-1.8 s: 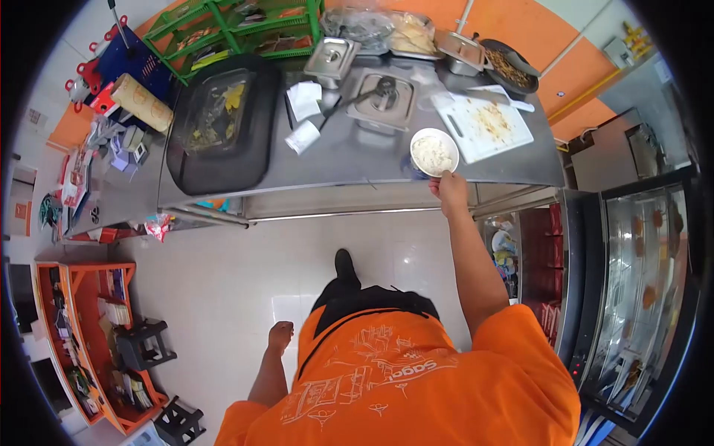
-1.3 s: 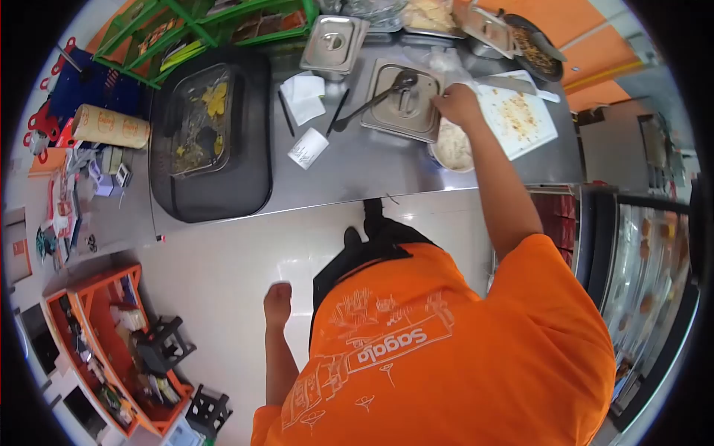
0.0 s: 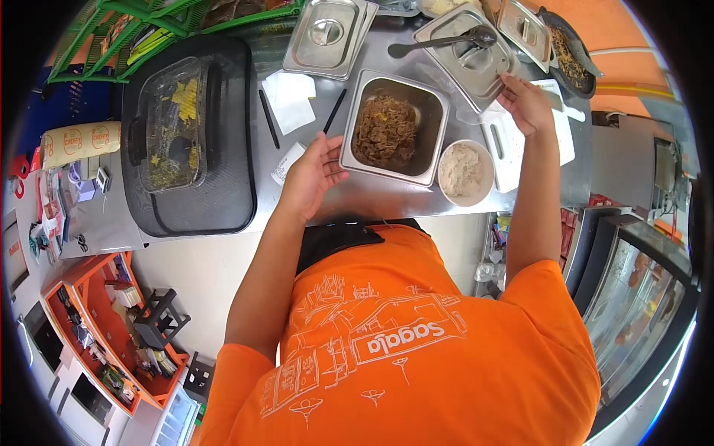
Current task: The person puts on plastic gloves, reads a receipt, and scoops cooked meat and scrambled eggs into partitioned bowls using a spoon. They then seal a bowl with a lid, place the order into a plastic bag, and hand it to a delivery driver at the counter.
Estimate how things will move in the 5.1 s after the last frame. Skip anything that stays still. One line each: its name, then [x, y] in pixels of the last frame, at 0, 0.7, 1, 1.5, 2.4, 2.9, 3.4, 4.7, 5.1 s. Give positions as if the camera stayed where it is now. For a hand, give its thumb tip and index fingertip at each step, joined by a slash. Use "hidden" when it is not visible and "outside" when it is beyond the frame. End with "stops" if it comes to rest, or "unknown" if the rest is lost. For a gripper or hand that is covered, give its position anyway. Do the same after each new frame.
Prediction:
steel pan lid: [469, 56] [438, 65] [440, 65] [440, 65] [440, 65] [440, 65] hidden hidden hidden
black serving spoon: [444, 42] [413, 58] [408, 52] [408, 52] [408, 52] [408, 52] hidden hidden hidden
left hand: [320, 134]/[345, 140] [286, 180]/[275, 173] [285, 176]/[278, 159] [263, 202]/[242, 178] [179, 253]/[165, 247] [245, 266]/[246, 261] [265, 273]/[264, 269] [398, 390]/[404, 384] [355, 418]/[357, 411]
right hand: [505, 74]/[498, 75] [467, 88]/[464, 91] [497, 168]/[505, 163] [456, 209]/[443, 201] [267, 237]/[265, 219] [394, 294]/[395, 290] [334, 367]/[332, 364] [434, 425]/[438, 421] [392, 426]/[387, 419]

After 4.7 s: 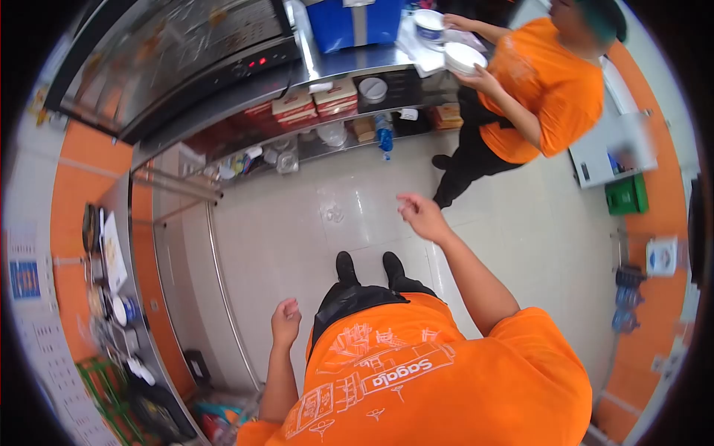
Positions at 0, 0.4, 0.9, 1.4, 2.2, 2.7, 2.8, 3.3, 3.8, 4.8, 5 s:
left hand: [297, 311]/[293, 300] [358, 373]/[349, 366] [340, 435]/[327, 430] outside/[285, 439] outside outside outside outside outside outside outside
right hand: [402, 209]/[399, 200] [372, 320]/[367, 322] [324, 398]/[326, 396] [268, 413]/[269, 410] [197, 402]/[199, 399] outside outside outside outside [211, 436]/[203, 419] [211, 430]/[204, 416]

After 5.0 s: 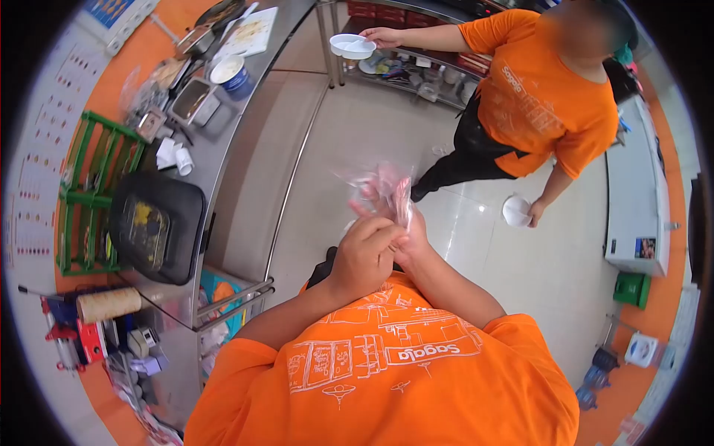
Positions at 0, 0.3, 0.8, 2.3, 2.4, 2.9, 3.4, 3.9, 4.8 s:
printed paper receipt: [183, 161] [183, 161] [183, 161] [183, 161] [183, 161] [183, 161] [174, 126] [149, 100] [141, 111]
left hand: [398, 239]/[400, 233] [371, 223]/[362, 209] [356, 224]/[364, 223] [221, 207]/[214, 208] [212, 202]/[204, 204] [194, 152]/[190, 157] [164, 130]/[162, 133] [148, 100]/[130, 96] [137, 113]/[120, 110]
right hand: [410, 181]/[376, 173] [424, 165]/[384, 157] [367, 215]/[367, 203] [204, 154]/[218, 164] [198, 149]/[206, 166] [166, 89]/[167, 90] [175, 102]/[173, 94] [152, 89]/[149, 82] [148, 97]/[145, 84]

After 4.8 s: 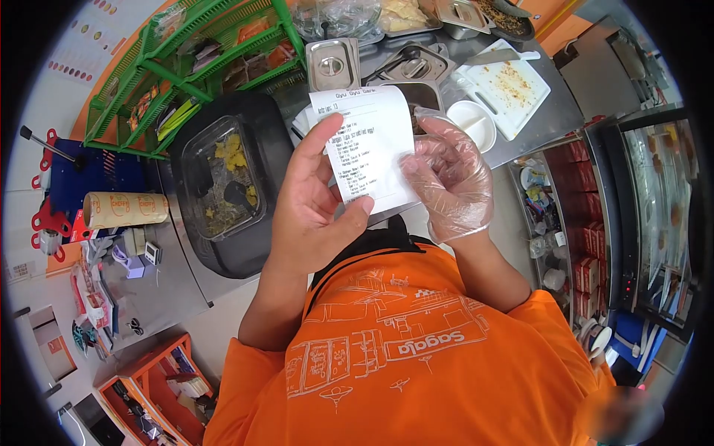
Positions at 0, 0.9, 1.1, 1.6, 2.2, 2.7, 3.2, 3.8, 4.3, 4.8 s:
printed paper receipt: [366, 148] [360, 153] [359, 154] [329, 158] [307, 206] [305, 207] [314, 226] [288, 170] [306, 134] [306, 134]
small clear packet of green flakes: hidden hidden hidden hidden hidden hidden hidden outside [399, 88] [412, 202]
small clear packet of green flakes: hidden hidden hidden hidden hidden hidden hidden outside [375, 86] [351, 212]

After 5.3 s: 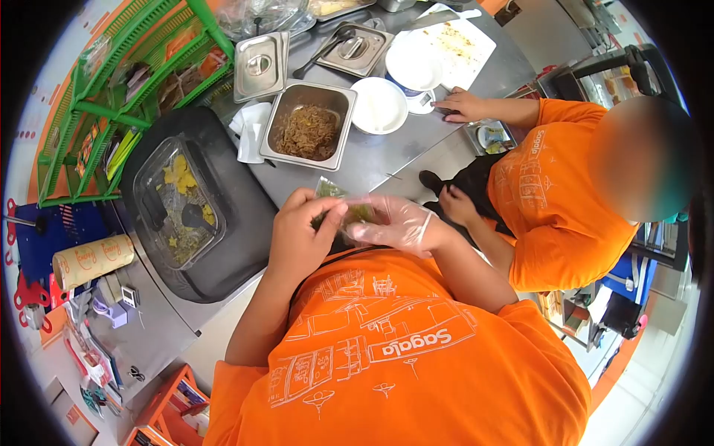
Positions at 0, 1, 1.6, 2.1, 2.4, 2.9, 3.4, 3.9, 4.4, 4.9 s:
small clear packet of green flakes: [361, 216] [388, 206] [409, 149] [434, 71] [428, 76] stops
small clear packet of green flakes: [328, 201] [352, 218] [354, 202] [350, 204] [361, 193] [397, 161] [415, 163] [409, 169] [412, 222] [422, 205]
left hand: [343, 211]/[342, 204] [378, 215]/[368, 209] [372, 205]/[365, 191] [364, 205]/[356, 192] [374, 193]/[369, 178] [397, 161]/[374, 130] [415, 158]/[390, 129] [406, 174]/[388, 163] [413, 203]/[413, 201] [433, 201]/[429, 180]
right hand: [354, 231]/[343, 212] [395, 188]/[387, 180] [420, 145]/[417, 141] [444, 71]/[432, 70] [454, 79]/[430, 78] [476, 80]/[461, 64] [435, 164]/[419, 135] [427, 157]/[413, 152] [451, 179]/[446, 174] [441, 224]/[441, 208]

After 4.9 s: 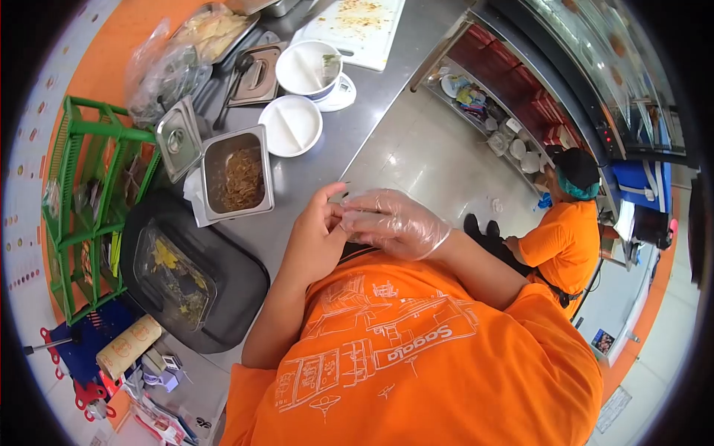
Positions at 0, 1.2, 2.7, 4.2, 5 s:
black serving spoon: [232, 89] [232, 89] [240, 206] [244, 193] [285, 184]
steel pan of cooked meat: [236, 173] [236, 173] [232, 179] [242, 190] [239, 193]
small clear packet of green flakes: [348, 221] [305, 126] [305, 120] stops
left hand: [354, 215]/[347, 191] [267, 209]/[256, 202] [227, 217]/[228, 215] [244, 233]/[243, 231] [241, 236]/[240, 234]
right hand: [367, 238]/[353, 227] [317, 119]/[315, 118] [243, 211]/[228, 208] [263, 203]/[259, 196] [302, 168]/[299, 174]

